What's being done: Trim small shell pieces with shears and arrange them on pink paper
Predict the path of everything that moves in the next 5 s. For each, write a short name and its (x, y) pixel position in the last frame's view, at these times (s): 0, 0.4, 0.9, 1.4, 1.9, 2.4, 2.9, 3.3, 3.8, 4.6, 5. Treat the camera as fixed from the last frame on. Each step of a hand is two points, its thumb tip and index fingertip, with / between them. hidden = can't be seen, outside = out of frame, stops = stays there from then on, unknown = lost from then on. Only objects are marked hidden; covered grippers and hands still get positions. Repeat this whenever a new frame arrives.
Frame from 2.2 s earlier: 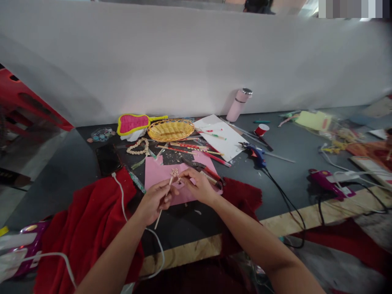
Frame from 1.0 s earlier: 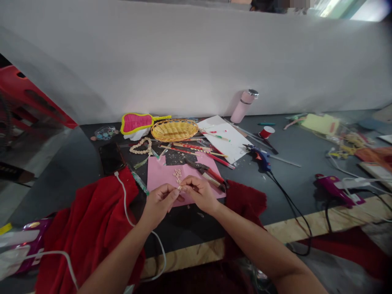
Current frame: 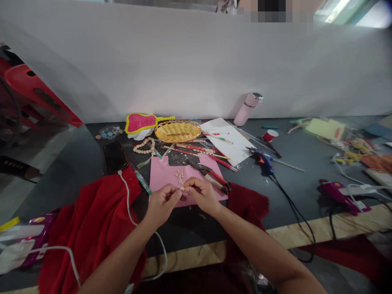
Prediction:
pruning shears with red and white handles: (210, 174) (210, 174) (213, 171) (221, 159) (204, 166) (186, 179) stops
thin pale stick: (176, 196) (171, 191) (164, 185) (166, 185) (164, 186) (160, 189) (161, 190) stops
left hand: (182, 191)/(183, 195) (176, 185)/(176, 193) (170, 180)/(169, 186) (171, 180)/(170, 185) (169, 179)/(169, 185) (163, 177)/(164, 183) (168, 181)/(169, 185) (168, 183)/(171, 186) (168, 183)/(171, 186) (168, 183)/(167, 187) (170, 183)/(167, 188)
right hand: (184, 188)/(183, 189) (187, 179)/(183, 179) (207, 178)/(210, 176) (216, 165)/(214, 164) (208, 181)/(200, 169) (203, 194)/(189, 184) (201, 196)/(187, 186) (195, 190)/(187, 172) (192, 190)/(185, 173) (192, 190)/(186, 171) (195, 190)/(185, 171)

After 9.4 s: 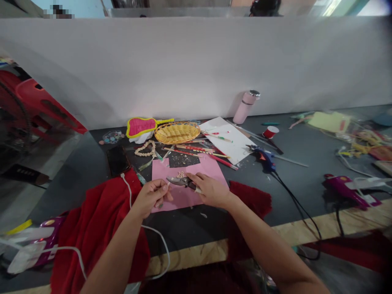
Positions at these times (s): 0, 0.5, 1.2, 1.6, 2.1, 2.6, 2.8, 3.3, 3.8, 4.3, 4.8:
pruning shears with red and white handles: (188, 182) (187, 183) (192, 178) (216, 165) stops
thin pale stick: (163, 192) (162, 192) (164, 190) (164, 188) (160, 186) (156, 186) (156, 186) (158, 187) (164, 188) stops
left hand: (170, 185)/(167, 192) (169, 183)/(168, 190) (168, 181)/(168, 186) (168, 180)/(168, 186) (164, 179)/(165, 185) (160, 177)/(162, 183) (160, 178)/(161, 184) (162, 178)/(163, 184) (168, 180)/(168, 186) (171, 181)/(171, 187) (171, 182)/(169, 188)
right hand: (195, 190)/(186, 173) (196, 191)/(186, 177) (198, 186)/(190, 171) (211, 169)/(215, 156) (193, 161)/(192, 160) (185, 162)/(183, 162) (186, 162)/(183, 163) (189, 171)/(185, 171) (194, 184)/(183, 181) (186, 185)/(181, 183) (188, 182)/(183, 181)

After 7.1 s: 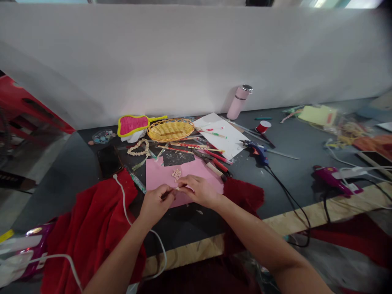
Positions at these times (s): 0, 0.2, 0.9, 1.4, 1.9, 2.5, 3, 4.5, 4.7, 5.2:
pruning shears with red and white handles: (212, 163) (212, 163) (212, 163) (212, 163) (212, 163) (214, 161) (217, 153) (181, 183) (181, 184) (183, 179)
thin pale stick: (171, 190) (172, 190) (172, 190) (172, 190) (166, 188) (162, 186) (162, 185) (158, 188) stops
left hand: (175, 192)/(175, 196) (175, 192)/(175, 197) (174, 192)/(176, 195) (174, 191)/(175, 195) (169, 187)/(169, 191) (167, 186)/(167, 189) (165, 184)/(166, 189) (164, 185)/(167, 192) (164, 185)/(166, 192) (165, 185)/(164, 186)
right hand: (181, 189)/(177, 184) (180, 189)/(177, 185) (181, 188)/(178, 187) (182, 187)/(179, 186) (194, 169)/(188, 167) (209, 167)/(214, 167) (214, 170)/(216, 162) (191, 193)/(181, 172) (193, 194)/(180, 175) (193, 188)/(184, 168)

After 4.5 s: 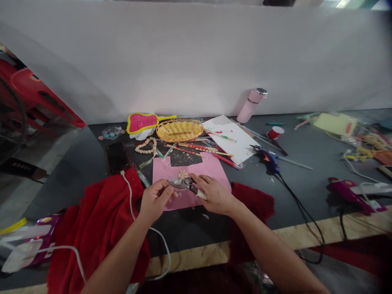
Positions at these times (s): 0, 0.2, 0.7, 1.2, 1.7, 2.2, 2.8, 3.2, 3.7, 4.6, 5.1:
left hand: (173, 186)/(175, 193) (172, 186)/(174, 193) (173, 185)/(172, 187) (174, 186)/(170, 192) (172, 184)/(170, 186) (174, 185)/(170, 191) (176, 188)/(171, 193) (175, 186)/(170, 192) (172, 187)/(173, 191) (175, 185)/(173, 186) (176, 186)/(172, 191)

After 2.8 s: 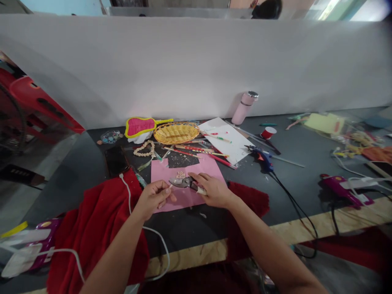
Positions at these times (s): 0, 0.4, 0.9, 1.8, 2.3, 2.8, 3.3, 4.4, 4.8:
pruning shears with red and white handles: (190, 183) (189, 183) (190, 184) (190, 180) (189, 182) (189, 186) (210, 169) stops
thin pale stick: (165, 193) (165, 192) (166, 190) (165, 189) (166, 191) (164, 191) (161, 186) stops
oval yellow wicker basket: (177, 133) (177, 133) (177, 133) (177, 133) (177, 133) (177, 133) (177, 133) (177, 124) (180, 126)
left hand: (173, 188)/(169, 193) (172, 187)/(168, 193) (170, 187)/(171, 191) (172, 185)/(171, 187) (173, 186)/(170, 191) (170, 185)/(169, 189) (166, 180)/(165, 184) stops
right hand: (201, 193)/(189, 173) (201, 193)/(190, 176) (200, 195)/(189, 177) (196, 190)/(190, 173) (200, 192)/(190, 175) (200, 196)/(188, 181) (205, 174)/(208, 160) (190, 133)/(190, 132) (191, 140)/(188, 138)

